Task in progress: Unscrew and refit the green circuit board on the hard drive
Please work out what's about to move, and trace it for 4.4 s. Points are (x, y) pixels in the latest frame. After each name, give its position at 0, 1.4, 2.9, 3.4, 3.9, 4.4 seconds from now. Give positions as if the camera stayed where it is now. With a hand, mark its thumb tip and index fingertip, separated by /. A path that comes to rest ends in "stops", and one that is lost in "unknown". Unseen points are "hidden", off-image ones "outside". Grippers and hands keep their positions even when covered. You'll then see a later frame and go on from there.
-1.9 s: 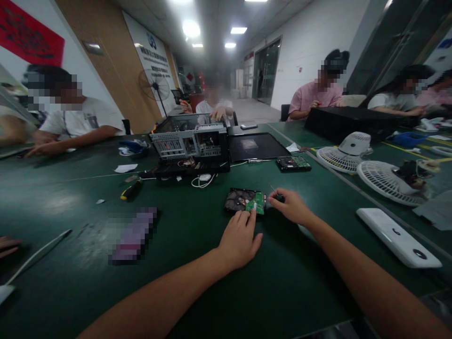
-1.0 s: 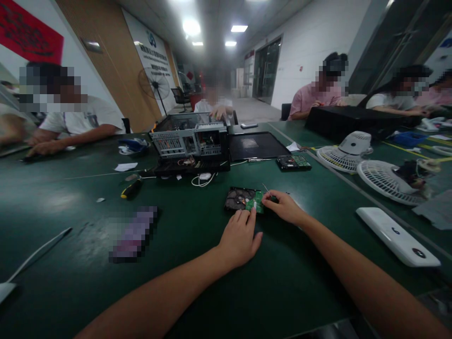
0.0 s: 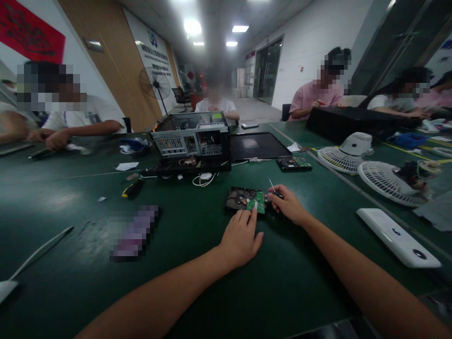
dark-handled screwdriver: (276, 192) (279, 181) (280, 188) (276, 186) stops
right hand: (268, 194)/(270, 192) (274, 184)/(278, 176) (274, 187)/(278, 175) (271, 186)/(273, 171) (275, 186)/(276, 169) (275, 186)/(276, 169)

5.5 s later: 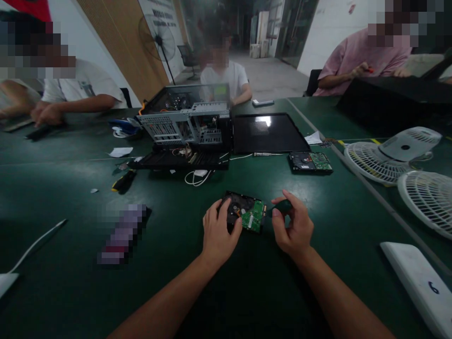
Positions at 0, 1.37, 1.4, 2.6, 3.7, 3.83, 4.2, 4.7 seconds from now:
dark-handled screwdriver: (280, 207) (279, 216) (278, 216) (276, 207) (274, 213) stops
left hand: (236, 218)/(230, 198) (237, 219)/(231, 201) (237, 219)/(231, 201) (244, 231)/(248, 216) (241, 230)/(246, 217) stops
right hand: (275, 212)/(284, 190) (271, 215)/(275, 202) (271, 215)/(274, 202) (273, 213)/(287, 194) (269, 215)/(275, 201) (271, 216)/(274, 202) (269, 216)/(273, 202) (269, 214)/(279, 201)

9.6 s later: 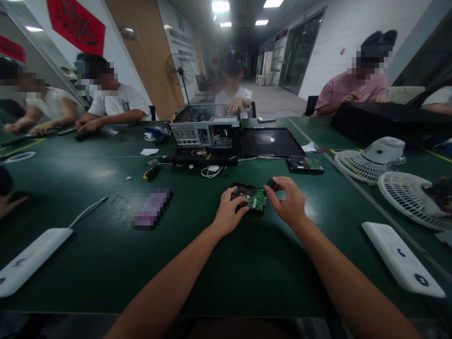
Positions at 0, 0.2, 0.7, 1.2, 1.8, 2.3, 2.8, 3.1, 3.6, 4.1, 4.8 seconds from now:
dark-handled screwdriver: (270, 185) (271, 185) (270, 184) (273, 184) (271, 185) (272, 184) (271, 185) (278, 185) (305, 186) (295, 192) (302, 190)
right hand: (267, 189)/(272, 180) (268, 188)/(273, 180) (268, 189)/(271, 178) (271, 187)/(274, 178) (268, 188)/(271, 175) (269, 188)/(271, 175) (267, 189)/(271, 171) (273, 185)/(279, 170) (302, 185)/(302, 183) (291, 193)/(290, 191) (300, 189)/(300, 190)

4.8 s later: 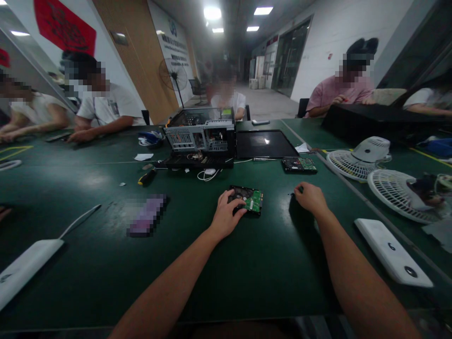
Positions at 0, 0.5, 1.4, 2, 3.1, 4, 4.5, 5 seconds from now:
dark-handled screwdriver: (297, 190) (295, 191) (293, 192) (292, 193) (266, 204) (265, 205) (279, 206) (278, 207)
left hand: (243, 210)/(245, 204) (243, 210)/(245, 204) (243, 209)/(245, 204) (243, 209)/(245, 204) (243, 209)/(245, 203) (243, 209)/(244, 202) (244, 209)/(241, 195) (228, 196)/(227, 192)
right hand: (296, 189)/(296, 190) (292, 190)/(294, 192) (290, 192)/(292, 193) (288, 192)/(289, 193) (256, 205)/(255, 206) (256, 208)/(254, 209) (265, 198)/(264, 199) (263, 197)/(261, 196)

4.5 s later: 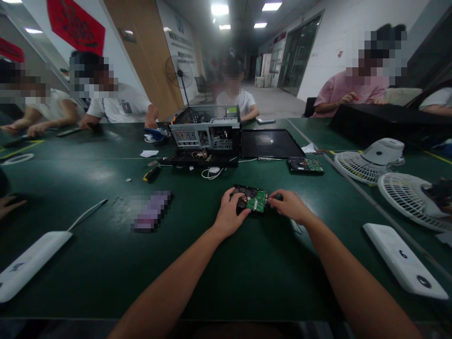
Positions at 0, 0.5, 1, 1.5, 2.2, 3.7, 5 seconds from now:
dark-handled screwdriver: (284, 207) (283, 208) (286, 211) (284, 190) (280, 186) (278, 186) (276, 185)
left hand: (247, 209)/(245, 195) (231, 195)/(231, 191) (248, 205)/(241, 189) (248, 219)/(251, 199) stops
right hand: (269, 199)/(268, 199) (267, 198)/(265, 196) (269, 195)/(269, 194) (281, 181)/(281, 179) (274, 186)/(280, 175) (273, 187)/(278, 175) (272, 190)/(278, 170)

